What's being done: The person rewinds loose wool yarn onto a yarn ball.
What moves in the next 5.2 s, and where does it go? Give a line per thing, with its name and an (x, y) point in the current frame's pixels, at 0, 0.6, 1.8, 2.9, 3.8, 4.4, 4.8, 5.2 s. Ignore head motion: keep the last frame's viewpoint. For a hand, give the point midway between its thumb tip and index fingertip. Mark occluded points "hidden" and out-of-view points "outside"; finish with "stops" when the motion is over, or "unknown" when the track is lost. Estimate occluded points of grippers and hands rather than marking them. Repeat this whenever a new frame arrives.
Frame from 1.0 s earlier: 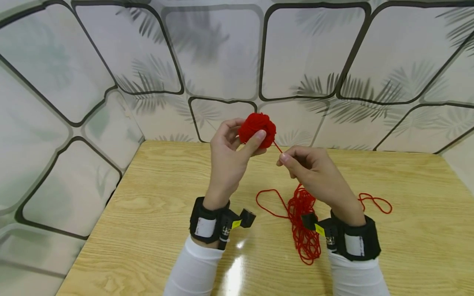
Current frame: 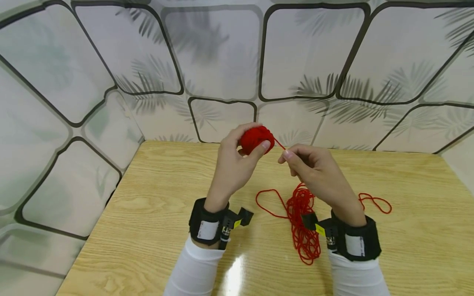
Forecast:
red yarn ball: (257, 141) (263, 145) (262, 137) (274, 166) (260, 136) (258, 135) (258, 143) (267, 163)
left hand: (264, 132) (265, 141) (264, 135) (274, 163) (262, 130) (262, 132) (266, 140) (276, 163)
right hand: (283, 159) (284, 159) (276, 166) (288, 157) stops

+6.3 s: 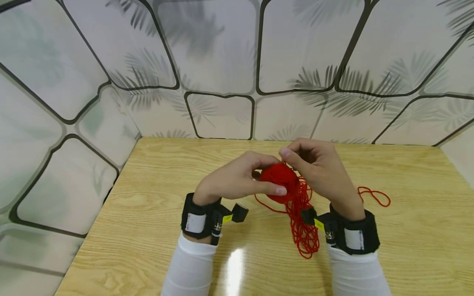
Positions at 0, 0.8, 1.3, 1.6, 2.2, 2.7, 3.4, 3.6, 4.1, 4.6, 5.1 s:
red yarn ball: (279, 183) (270, 137) (265, 131) (266, 126) (254, 122) (247, 121) (279, 171) (282, 176) (263, 125) (273, 161) (273, 168)
left hand: (285, 185) (274, 132) (264, 125) (260, 123) (249, 121) (243, 121) (277, 165) (277, 169) (257, 124) (273, 153) (271, 158)
right hand: (283, 157) (282, 153) (279, 155) (280, 155) (279, 157) (276, 161) (298, 148) (295, 149) (274, 161) (285, 155) (289, 151)

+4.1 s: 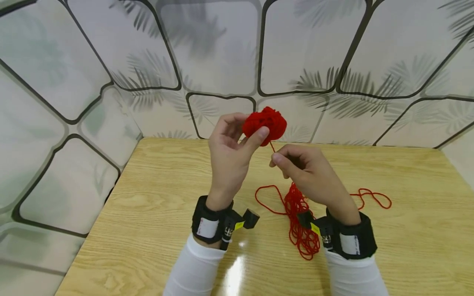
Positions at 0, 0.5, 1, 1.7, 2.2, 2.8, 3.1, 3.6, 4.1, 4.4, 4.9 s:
red yarn ball: (265, 126) (275, 162) (275, 169) (255, 129) (258, 137) (260, 136) (257, 136) (266, 158) (267, 140) (261, 128) (254, 136)
left hand: (258, 125) (275, 154) (273, 159) (252, 123) (260, 130) (260, 132) (255, 131) (266, 150) (268, 136) (261, 128) (259, 128)
right hand: (275, 162) (287, 156) (290, 152) (280, 157) (279, 159) (280, 158) (283, 157) (287, 154) (278, 158) stops

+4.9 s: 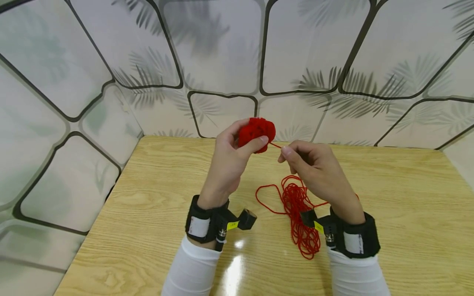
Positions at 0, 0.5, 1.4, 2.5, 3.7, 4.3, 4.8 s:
red yarn ball: (256, 135) (265, 143) (266, 136) (275, 144) (266, 125) (270, 138) (277, 162)
left hand: (261, 128) (262, 132) (261, 131) (271, 133) (262, 122) (273, 133) (281, 156)
right hand: (283, 157) (283, 157) (278, 162) (283, 156) (273, 164) (283, 161) (294, 154)

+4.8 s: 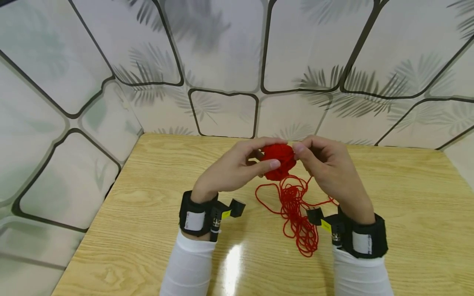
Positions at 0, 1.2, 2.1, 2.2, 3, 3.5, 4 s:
red yarn ball: (278, 161) (286, 169) (287, 177) (286, 165) (270, 127) (267, 122) (272, 147)
left hand: (282, 155) (281, 170) (285, 174) (282, 163) (263, 123) (260, 121) (270, 140)
right hand: (295, 153) (289, 156) (303, 147) (297, 149) (281, 162) (276, 168) (293, 156)

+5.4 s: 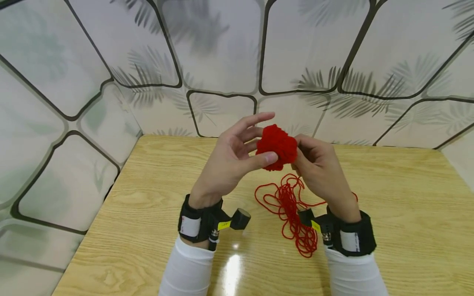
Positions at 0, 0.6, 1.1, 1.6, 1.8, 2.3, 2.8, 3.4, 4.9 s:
red yarn ball: (276, 147) (269, 135) (259, 128) (253, 129) (255, 132) (257, 141) (255, 134) (259, 130) (269, 175)
left hand: (274, 138) (269, 127) (256, 124) (256, 121) (259, 126) (260, 135) (260, 126) (257, 124) (272, 169)
right hand: (284, 152) (275, 156) (280, 155) (280, 157) (285, 155) (304, 145) (302, 146) (266, 167) (288, 158)

